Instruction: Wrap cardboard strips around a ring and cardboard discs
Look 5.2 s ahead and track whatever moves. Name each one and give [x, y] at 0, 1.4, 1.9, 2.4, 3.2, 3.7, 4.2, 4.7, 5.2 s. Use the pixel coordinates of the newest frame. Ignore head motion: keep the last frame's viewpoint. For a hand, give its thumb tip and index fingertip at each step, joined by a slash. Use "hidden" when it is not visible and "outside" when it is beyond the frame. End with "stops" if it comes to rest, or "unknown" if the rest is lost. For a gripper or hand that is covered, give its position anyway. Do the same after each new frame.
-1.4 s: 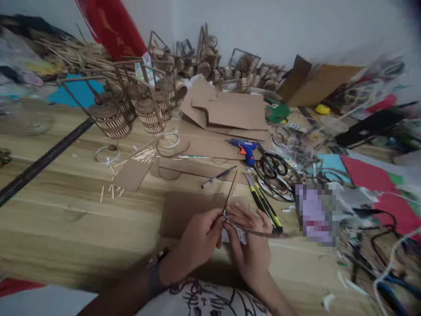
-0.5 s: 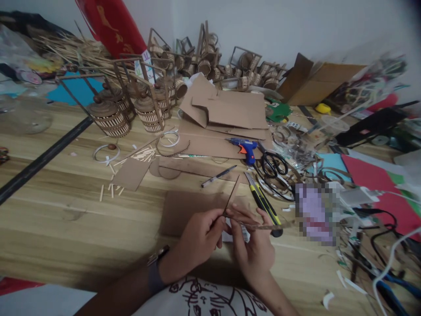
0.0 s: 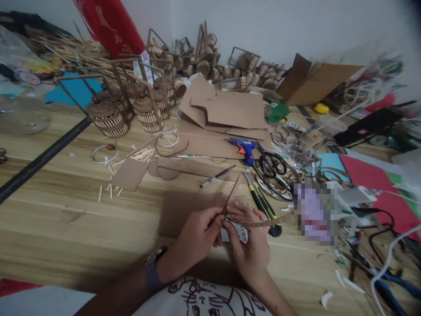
thin brown paper liner strip: [261, 224] [280, 246] [277, 235] [282, 277] [270, 230] [292, 250] [266, 232] [278, 250] [302, 260]
right hand: [229, 220]/[226, 218] [232, 223]/[228, 221] [235, 221]/[230, 218] [229, 223]/[222, 221] [228, 222]/[226, 219] [233, 221]/[233, 222] [235, 219]/[236, 221] [231, 220]/[229, 219] [228, 220]/[228, 218]

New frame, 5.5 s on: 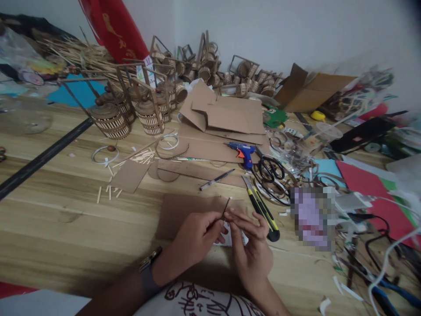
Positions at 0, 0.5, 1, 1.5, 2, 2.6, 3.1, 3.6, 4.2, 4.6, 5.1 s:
narrow corrugated cardboard strip: [224, 212] [223, 212] [222, 214] [222, 216] [222, 216] [222, 218] [225, 222] [201, 229] [142, 236] [218, 233] [207, 232]
thin brown paper liner strip: [274, 248] [274, 246] [301, 267] [277, 245] [286, 256] [275, 248] [308, 200] hidden hidden hidden hidden
cardboard sheet with white label: [194, 210] [194, 210] [194, 210] [194, 210] [194, 210] [194, 210] [194, 210] [205, 214] [225, 139] stops
left hand: [224, 222]/[226, 233] [223, 219]/[227, 228] [223, 218]/[226, 228] [224, 223]/[226, 231] [223, 222]/[226, 231] [224, 222]/[227, 230] [224, 222]/[226, 237] [197, 233]/[202, 233] [213, 252]/[211, 250] [213, 234]/[222, 219] [176, 227]/[179, 224]
right hand: [233, 223]/[232, 223] [228, 225]/[227, 224] [228, 226]/[228, 225] [233, 226]/[229, 226] [233, 227]/[229, 226] [235, 227]/[229, 226] [294, 194]/[289, 198] [228, 245]/[219, 201] [239, 175]/[250, 146] [219, 231]/[226, 245] [256, 241]/[250, 242]

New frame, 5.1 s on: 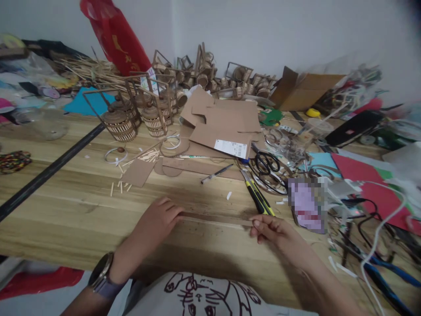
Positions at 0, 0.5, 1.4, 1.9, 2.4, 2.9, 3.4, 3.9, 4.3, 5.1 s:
narrow corrugated cardboard strip: [209, 219] [180, 210] [237, 209] [217, 194] [217, 194] [218, 195] [195, 201] [233, 176] [216, 207] [212, 210]
black scissors: [264, 163] [264, 163] [280, 164] [235, 224] [235, 226] [236, 225] [272, 172] [264, 172] stops
left hand: [181, 215]/[184, 213] [211, 214]/[220, 217] [212, 177]/[207, 181] [219, 193]/[217, 200] [220, 195]/[217, 204] [221, 195]/[217, 205] [192, 166]/[189, 168] [222, 187]/[230, 186] [198, 210]/[206, 211] [174, 149]/[175, 152]
right hand: [252, 222]/[249, 227] [228, 216]/[223, 214] [268, 168]/[276, 155] [225, 232]/[224, 206] [221, 237]/[227, 221] [229, 230]/[226, 224] [270, 175]/[273, 165] [248, 176]/[239, 181] [241, 209]/[248, 221] [249, 214]/[250, 218]

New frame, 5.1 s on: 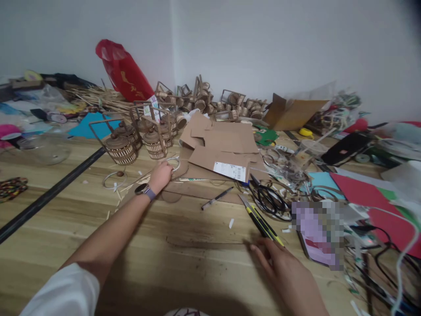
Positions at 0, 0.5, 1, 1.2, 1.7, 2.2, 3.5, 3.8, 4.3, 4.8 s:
narrow corrugated cardboard strip: [214, 243] [214, 243] [214, 243] [214, 243] [214, 243] [214, 243] [197, 253] [243, 249] stops
thin white tape roll: [172, 164] [197, 172] [220, 231] [227, 229] [229, 230] [251, 265] [210, 260] [202, 266] [198, 266] [197, 266]
left hand: [173, 171]/[175, 174] [182, 173]/[186, 179] [198, 223]/[204, 216] [205, 237]/[215, 227] [207, 245]/[214, 245] [168, 240]/[172, 242] [174, 251]/[178, 256] [173, 251]/[181, 244] [172, 253]/[180, 244] [171, 251]/[179, 249]
right hand: [254, 245]/[255, 249] [248, 228]/[243, 224] [227, 235]/[225, 242] [229, 246]/[221, 242] [228, 248]/[222, 240] [244, 243]/[248, 255] [203, 246]/[207, 254] [196, 249]/[195, 256] [191, 248]/[192, 254] [191, 247]/[190, 253]

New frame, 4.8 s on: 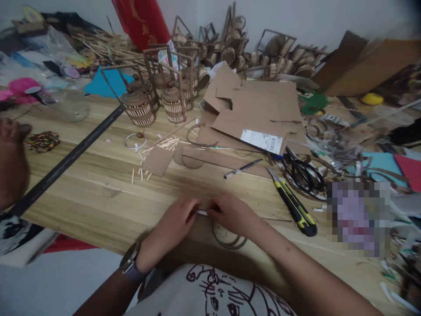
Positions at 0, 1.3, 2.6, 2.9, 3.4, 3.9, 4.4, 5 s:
narrow corrugated cardboard strip: [270, 219] [270, 218] [269, 220] [271, 219] [278, 220] [280, 219] [280, 219] [276, 218]

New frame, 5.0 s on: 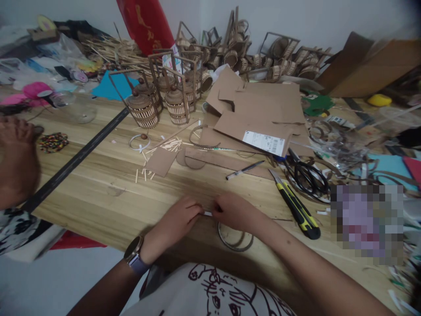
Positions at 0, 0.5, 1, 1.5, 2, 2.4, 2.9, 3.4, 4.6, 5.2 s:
narrow corrugated cardboard strip: [278, 219] [273, 217] [219, 217] [233, 218] [234, 218] [233, 219] [232, 217] [234, 215] [246, 221] [245, 221]
thin white tape roll: [236, 233] [235, 233] [244, 231] [266, 236] [266, 236] [265, 237] [264, 235] [256, 233] [290, 246] [289, 245]
left hand: [201, 213]/[202, 219] [204, 216]/[202, 221] [201, 215]/[203, 221] [201, 215]/[201, 221] [201, 216]/[206, 219] [201, 215]/[206, 219] [201, 214]/[209, 218] [227, 218]/[228, 223] [224, 218]/[228, 223] [224, 221]/[227, 223]
right hand: [216, 211]/[217, 217] [216, 209]/[216, 215] [229, 213]/[229, 221] [244, 217]/[246, 222] [244, 215]/[244, 219] [244, 214]/[245, 220] [244, 215]/[245, 219] [238, 213]/[238, 219] [265, 223]/[266, 230] [265, 221]/[264, 225]

